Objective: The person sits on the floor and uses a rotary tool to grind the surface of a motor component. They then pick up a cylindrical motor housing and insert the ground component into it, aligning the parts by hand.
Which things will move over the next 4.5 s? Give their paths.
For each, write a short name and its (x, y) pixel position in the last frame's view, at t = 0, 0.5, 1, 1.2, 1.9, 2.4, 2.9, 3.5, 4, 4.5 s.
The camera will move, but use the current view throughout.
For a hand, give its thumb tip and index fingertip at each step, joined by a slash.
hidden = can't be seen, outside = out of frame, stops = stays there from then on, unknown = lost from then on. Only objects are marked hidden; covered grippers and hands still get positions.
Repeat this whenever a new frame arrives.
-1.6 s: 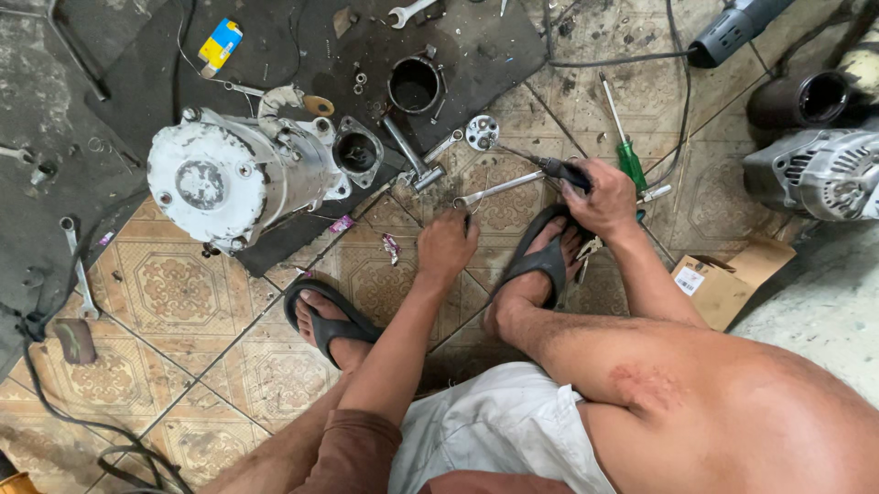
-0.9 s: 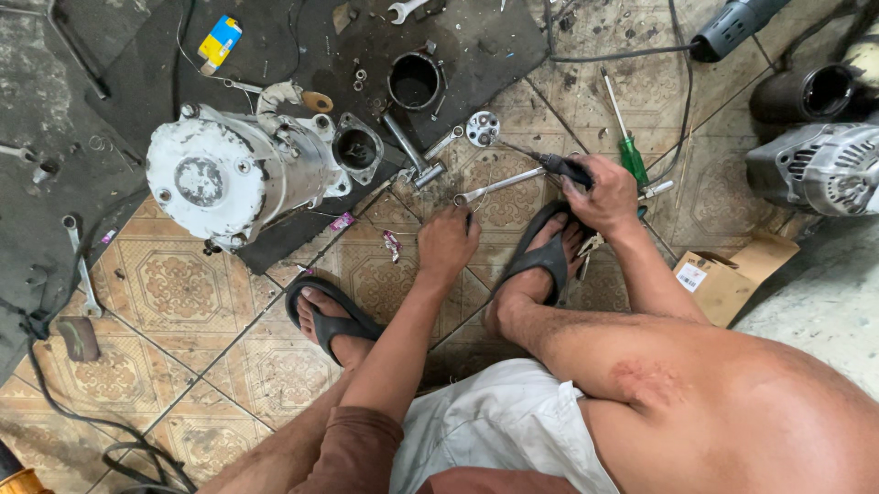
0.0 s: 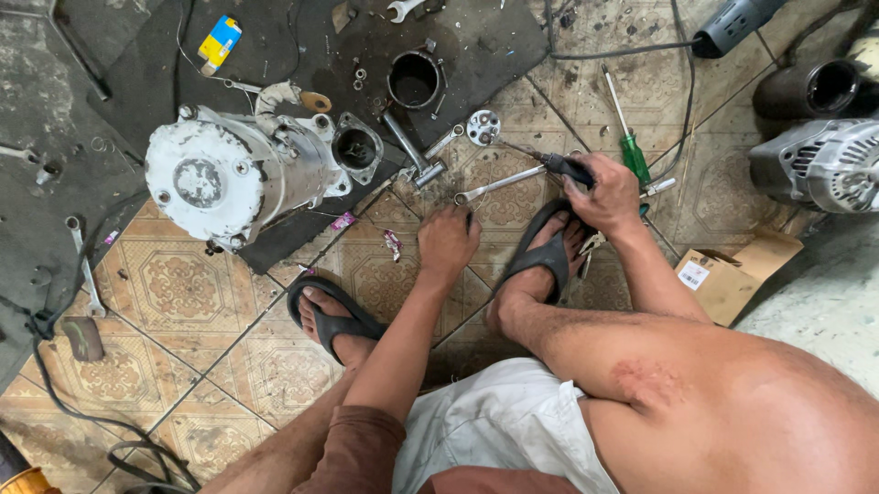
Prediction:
left hand: (476, 221)/(466, 213) (475, 224)/(463, 212) (474, 221)/(464, 214) (474, 221)/(464, 215) (470, 176)/(458, 153) (474, 153)/(467, 103) (475, 152)/(472, 102) (474, 151)/(471, 102) (474, 151)/(471, 102) (480, 141)/(470, 88)

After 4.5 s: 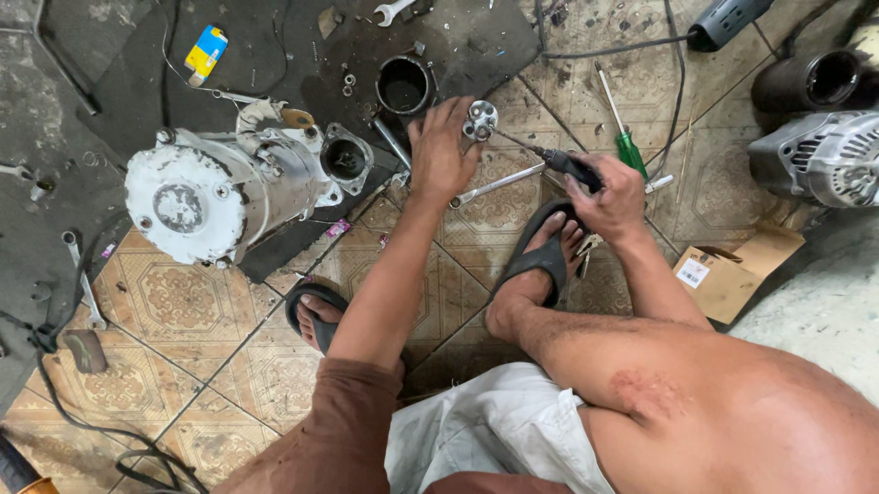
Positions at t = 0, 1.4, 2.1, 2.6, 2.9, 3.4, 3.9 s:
black-handled soldering iron: (559, 162) (612, 142) (601, 150) (590, 159) (595, 157) (606, 149) (591, 172)
round solenoid cap with terminals: (479, 121) (478, 122) (471, 133) (464, 132) (469, 136) (459, 148) (457, 148)
left hand: (478, 147)/(468, 95) (479, 153)/(460, 101) (483, 164)/(450, 113) (475, 163)/(444, 111) (471, 156)/(467, 140) (423, 143)/(480, 154) (430, 148)/(472, 151)
right hand: (569, 176)/(577, 156) (620, 164)/(632, 146) (610, 171)/(622, 152) (600, 178)/(612, 156) (606, 176)/(618, 156) (619, 171)/(630, 155) (601, 192)/(612, 167)

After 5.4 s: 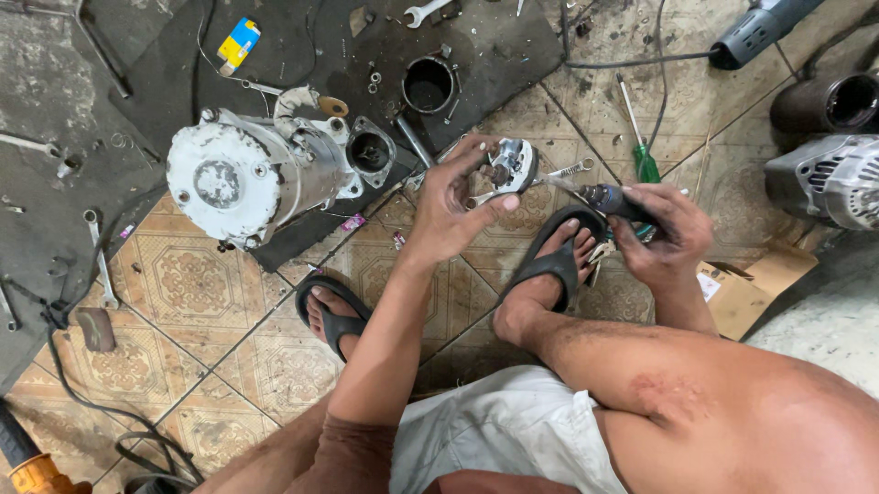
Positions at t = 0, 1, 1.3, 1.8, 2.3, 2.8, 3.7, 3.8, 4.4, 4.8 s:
black-handled soldering iron: (608, 199) (611, 206) (610, 207) (600, 200) (592, 188) (595, 184) (661, 158) (677, 150) (641, 156) (648, 153)
round solenoid cap with terminals: (512, 165) (540, 196) (543, 193) (531, 178) (523, 165) (528, 156) (510, 125) (494, 155) (485, 144) (498, 125)
left hand: (518, 205)/(510, 150) (548, 244)/(541, 162) (552, 242)/(544, 158) (544, 225)/(529, 147) (536, 207)/(515, 143) (539, 197)/(522, 133) (514, 163)/(492, 106) (498, 173)/(484, 124) (483, 163)/(474, 124) (507, 159)/(479, 100)
right hand: (613, 216)/(630, 192) (618, 216)/(622, 192) (616, 217)/(620, 194) (610, 211)/(613, 191) (601, 201)/(600, 181) (602, 197)/(604, 175) (663, 176)/(673, 158) (678, 172)/(685, 154) (647, 177)/(655, 157) (654, 175)/(666, 156)

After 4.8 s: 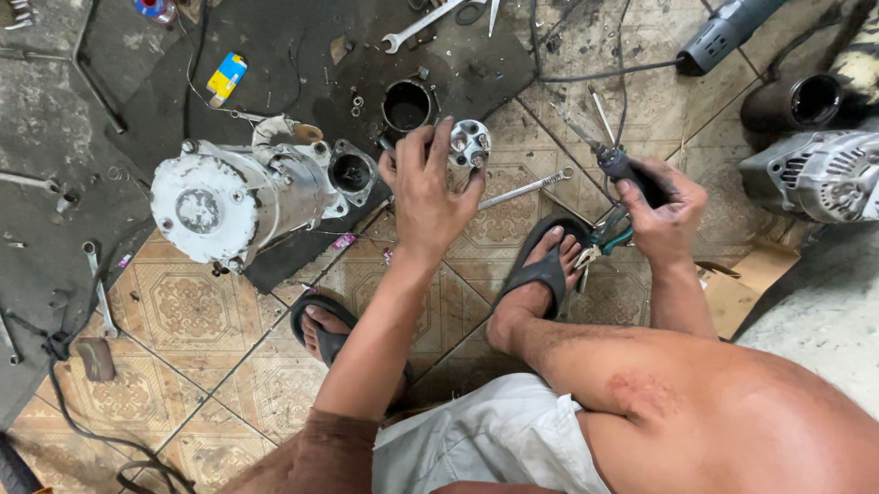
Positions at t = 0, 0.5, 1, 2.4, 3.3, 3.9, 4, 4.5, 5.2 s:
black-handled soldering iron: (614, 162) (622, 159) (616, 152) (555, 179) (551, 183) (623, 164) (618, 169) (562, 191) (544, 190)
round solenoid cap with terminals: (468, 144) (456, 145) (448, 153) (447, 155) (449, 161) (428, 165) stops
left hand: (479, 175)/(448, 122) (474, 177)/(430, 120) (465, 186)/(424, 126) (454, 188)/(432, 130) (453, 189)/(430, 139) (447, 193)/(408, 144) (446, 195)/(406, 144) (450, 196)/(416, 147) (442, 193)/(413, 142)
right hand: (622, 183)/(631, 165) (631, 181)/(644, 162) (621, 160)/(633, 145) (580, 205)/(572, 178) (575, 212)/(577, 173) (641, 186)/(655, 155) (634, 195)/(645, 158) (585, 217)/(586, 185) (574, 216)/(568, 188)

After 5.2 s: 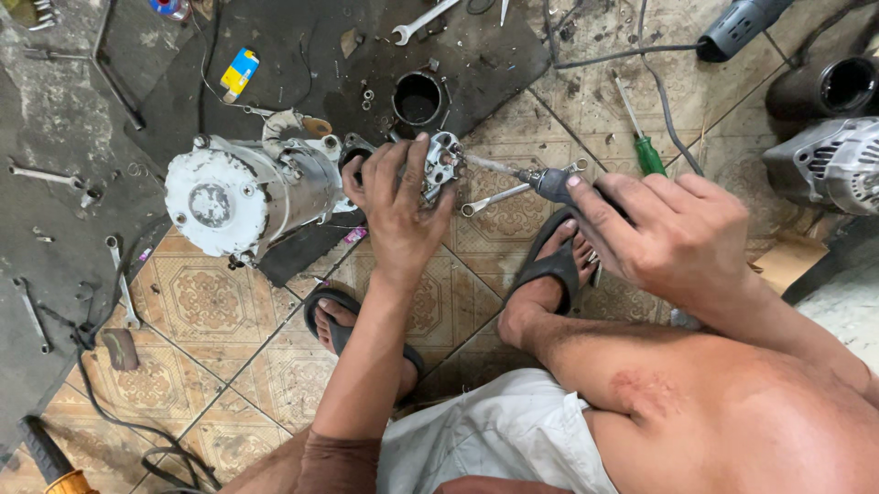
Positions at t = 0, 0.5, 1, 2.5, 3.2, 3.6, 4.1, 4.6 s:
black-handled soldering iron: (556, 185) (615, 170) (616, 172) (645, 131) (604, 186) (585, 193) (595, 205) (591, 205)
round solenoid cap with terminals: (441, 163) (427, 155) (425, 164) (426, 170) (430, 165) (438, 163) (462, 179) (524, 226)
left hand: (453, 188)/(424, 136) (445, 186)/(404, 136) (444, 197)/(395, 141) (371, 177)/(450, 173) (384, 180)/(444, 160) (426, 196)/(445, 179) (470, 225)/(458, 158) (517, 276)/(505, 188)
right hand: (586, 213)/(580, 183) (636, 199)/(647, 167) (641, 198)/(652, 161) (656, 154)/(668, 140) (626, 202)/(647, 174) (612, 211)/(629, 183) (608, 222)/(626, 193) (605, 216)/(594, 190)

